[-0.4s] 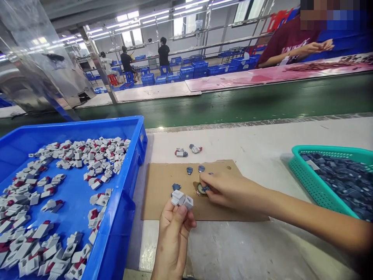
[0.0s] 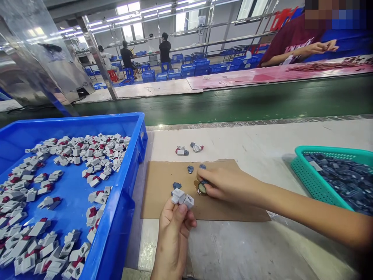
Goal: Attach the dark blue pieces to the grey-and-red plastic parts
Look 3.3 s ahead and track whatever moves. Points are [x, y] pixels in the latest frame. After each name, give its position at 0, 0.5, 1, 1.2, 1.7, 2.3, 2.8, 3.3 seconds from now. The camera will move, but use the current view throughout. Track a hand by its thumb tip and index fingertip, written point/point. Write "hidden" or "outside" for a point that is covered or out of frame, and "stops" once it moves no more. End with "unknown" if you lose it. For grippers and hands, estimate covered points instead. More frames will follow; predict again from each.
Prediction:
grey-and-red plastic part: [182, 198] [181, 198] [182, 198] [183, 198] [188, 203] [197, 209] [191, 199] [211, 202]
dark blue piece: [203, 182] [204, 184] [206, 181] [203, 183] [202, 195] [213, 206] [201, 195] [220, 197]
left hand: [184, 203]/[184, 198] [183, 201]/[182, 197] [185, 201]/[180, 194] [187, 202]/[181, 194] [194, 204]/[189, 199] [204, 211]/[198, 206] [195, 203]/[190, 189] [212, 204]/[213, 193]
right hand: [209, 185]/[206, 184] [208, 188]/[208, 188] [204, 183]/[206, 181] [207, 184]/[205, 181] [206, 200]/[205, 196] [218, 210]/[217, 207] [201, 214]/[190, 180] [213, 209]/[215, 188]

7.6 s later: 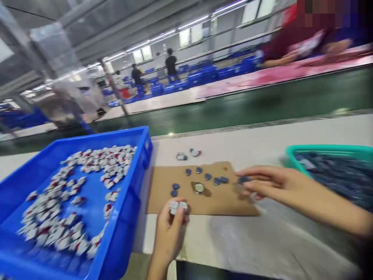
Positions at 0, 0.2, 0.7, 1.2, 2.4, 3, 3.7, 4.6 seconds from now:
grey-and-red plastic part: [178, 207] [183, 210] [173, 204] [174, 205] [180, 213] [169, 206] [167, 205] [166, 207]
dark blue piece: hidden [226, 187] [203, 187] [200, 186] [186, 205] [172, 196] [173, 200] [172, 201]
left hand: [185, 204]/[186, 200] [186, 208]/[186, 202] [174, 203]/[177, 195] [180, 208]/[178, 200] [190, 219]/[185, 214] [176, 208]/[174, 204] [172, 207]/[173, 200] [175, 208]/[171, 200]

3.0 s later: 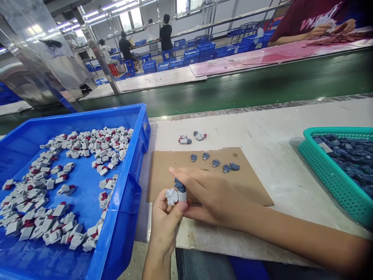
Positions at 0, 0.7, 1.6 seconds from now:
right hand: [180, 204]/[170, 172] [172, 200]/[172, 188] [183, 212]/[175, 175]

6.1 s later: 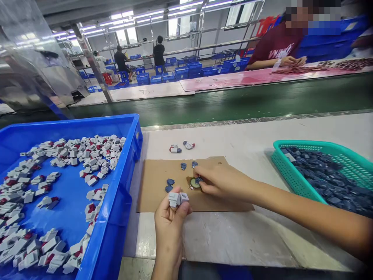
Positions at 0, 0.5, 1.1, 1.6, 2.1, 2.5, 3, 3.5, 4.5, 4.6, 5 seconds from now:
grey-and-red plastic part: [178, 198] [181, 199] [180, 198] [180, 199] [180, 200] [177, 200] [168, 196] [166, 194] [200, 216] [202, 217] [206, 213]
dark blue piece: [198, 180] [192, 179] [195, 181] [190, 190] [188, 194] [186, 195] [172, 190] [172, 192] [204, 202] [208, 204] [213, 203]
left hand: [187, 199]/[178, 186] [187, 200]/[180, 186] [189, 199]/[182, 187] [191, 201]/[183, 188] [189, 200]/[183, 188] [188, 199]/[184, 190] [174, 196]/[174, 186] [173, 195]/[173, 185] unknown
right hand: [204, 182]/[201, 181] [201, 181]/[197, 180] [197, 183]/[197, 181] [194, 193]/[193, 191] [194, 197]/[186, 196] [189, 204]/[181, 192] [170, 201]/[163, 178] [168, 200]/[163, 181] [214, 255]/[195, 210] [223, 264]/[196, 210] unknown

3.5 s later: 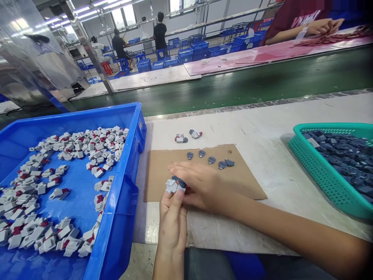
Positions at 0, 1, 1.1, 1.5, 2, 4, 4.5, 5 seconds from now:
grey-and-red plastic part: [174, 186] [212, 209] [215, 210] [219, 206] [224, 200] hidden hidden hidden
dark blue piece: [180, 183] [217, 194] [221, 196] [228, 195] [237, 194] hidden hidden hidden
grey-and-red plastic part: hidden hidden hidden hidden hidden hidden [68, 205] outside
right hand: [177, 192]/[171, 172] [231, 252]/[206, 202] [243, 263]/[207, 202] unknown

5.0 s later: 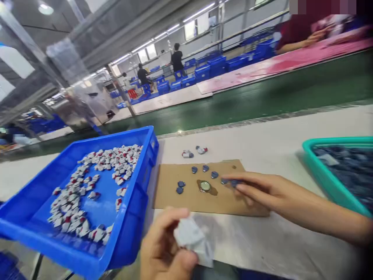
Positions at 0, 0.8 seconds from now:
grey-and-red plastic part: [194, 240] [186, 196]
dark blue piece: [235, 184] [205, 182]
left hand: [188, 235]/[180, 205] [182, 193]/[183, 188]
right hand: [236, 187]/[224, 182] [210, 182]/[205, 184]

